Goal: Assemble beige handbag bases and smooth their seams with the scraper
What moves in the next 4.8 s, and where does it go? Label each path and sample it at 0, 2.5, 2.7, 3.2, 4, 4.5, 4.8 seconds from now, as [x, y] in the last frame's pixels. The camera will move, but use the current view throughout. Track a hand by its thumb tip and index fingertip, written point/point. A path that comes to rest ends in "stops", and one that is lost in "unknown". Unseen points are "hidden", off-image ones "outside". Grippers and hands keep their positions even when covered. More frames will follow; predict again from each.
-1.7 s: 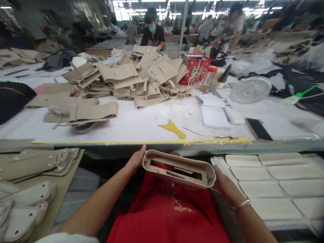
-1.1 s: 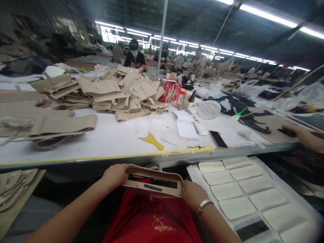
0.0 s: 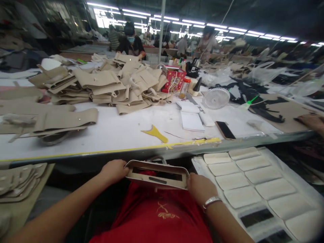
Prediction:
beige handbag body: [157, 176] [158, 176] [157, 178] [152, 188] [159, 190] [154, 188] [150, 186]
cream handbag base panel with attached pocket: [243, 197] [277, 211] [265, 185] [169, 158] [162, 152] [162, 154] [152, 163]
right hand: [190, 179]/[191, 183] [284, 214]/[268, 209] [284, 196]/[265, 194] [194, 153]/[180, 147] [171, 164]/[179, 139] [173, 164]/[180, 140] [170, 173]/[166, 150]

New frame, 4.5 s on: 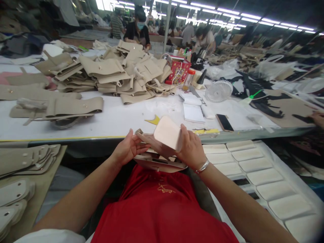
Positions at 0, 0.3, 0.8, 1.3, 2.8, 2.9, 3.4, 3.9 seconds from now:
beige handbag body: [159, 162] [156, 162] [157, 162] [157, 162] [159, 161] [159, 162] [155, 157] [160, 157]
cream handbag base panel with attached pocket: [166, 136] [157, 145] [161, 144] [161, 144] [155, 147] [153, 150] [152, 155] [162, 156]
left hand: [132, 130]/[147, 135] [120, 131]/[127, 133] [126, 141]/[129, 141] [127, 142]/[129, 141] [133, 141]/[135, 138] [135, 143]/[135, 139] [141, 149]/[143, 141] [156, 166]/[163, 158]
right hand: [175, 145]/[182, 125] [172, 153]/[170, 133] [171, 156]/[170, 134] [173, 152]/[174, 134] [161, 158]/[163, 139] [160, 156]/[160, 141] [157, 162]/[156, 147] [190, 159]/[186, 157]

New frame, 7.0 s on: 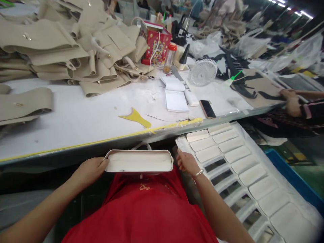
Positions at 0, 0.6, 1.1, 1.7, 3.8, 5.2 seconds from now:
left hand: [110, 160]/[106, 170] [107, 160]/[102, 167] [164, 174]/[169, 165] [108, 162]/[100, 165] [113, 156]/[105, 160] [162, 181]/[166, 166]
right hand: [177, 151]/[174, 162] [171, 163]/[174, 169] [174, 163]/[177, 168] [172, 168]/[173, 171] unknown

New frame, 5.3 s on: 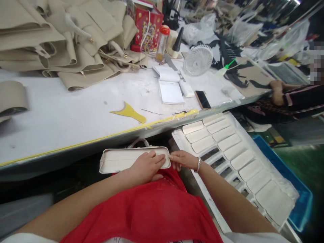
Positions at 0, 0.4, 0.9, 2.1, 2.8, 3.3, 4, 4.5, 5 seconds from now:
beige handbag body: [135, 161] [135, 161] [136, 160] [136, 162] [145, 167] [140, 164] [135, 165] [132, 166] [135, 165]
cream handbag base panel with attached pocket: [134, 160] [134, 159] [135, 157] [136, 160] [146, 163] [143, 163] [135, 163] [132, 163] [135, 162]
left hand: [162, 177]/[165, 161] [164, 177]/[165, 161] [152, 170]/[156, 151] [126, 154]/[128, 141] [153, 152]/[155, 154] [148, 155]/[153, 153] [130, 154]/[136, 154] [102, 158]/[113, 157] unknown
right hand: [168, 158]/[172, 164] [164, 155]/[171, 164] [164, 156]/[172, 164] [164, 153]/[167, 147] [163, 152]/[165, 153] [159, 151]/[160, 152] [143, 153]/[147, 149] [114, 155]/[119, 150] [149, 152]/[153, 151]

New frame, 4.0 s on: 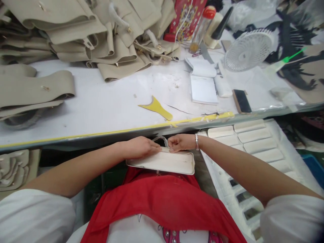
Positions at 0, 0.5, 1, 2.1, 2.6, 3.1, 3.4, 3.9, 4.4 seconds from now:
beige handbag body: [160, 164] [158, 164] [160, 163] [161, 161] [161, 158] [158, 160] [159, 157] stops
cream handbag base panel with attached pocket: [160, 162] [158, 161] [160, 160] [161, 159] [161, 156] [158, 157] [159, 155] stops
left hand: [157, 152]/[161, 152] [131, 151]/[140, 151] unknown
right hand: [169, 153]/[173, 149] [141, 150]/[146, 146] [176, 154]/[180, 153] [186, 178]/[183, 177] [187, 170]/[197, 164] [184, 175]/[183, 176] [184, 169]/[185, 172] [180, 168]/[182, 181] [172, 164]/[166, 171]

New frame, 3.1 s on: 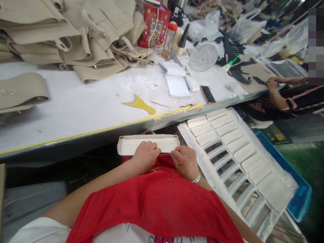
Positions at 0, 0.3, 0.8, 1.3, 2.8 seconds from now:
left hand: [157, 153]/[156, 155] [158, 151]/[158, 152] [157, 149]/[157, 149] [157, 148]/[157, 147] [124, 149]/[125, 151]
right hand: [172, 154]/[172, 155] [171, 150]/[173, 153] [169, 150]/[172, 161] [161, 148]/[157, 156] unknown

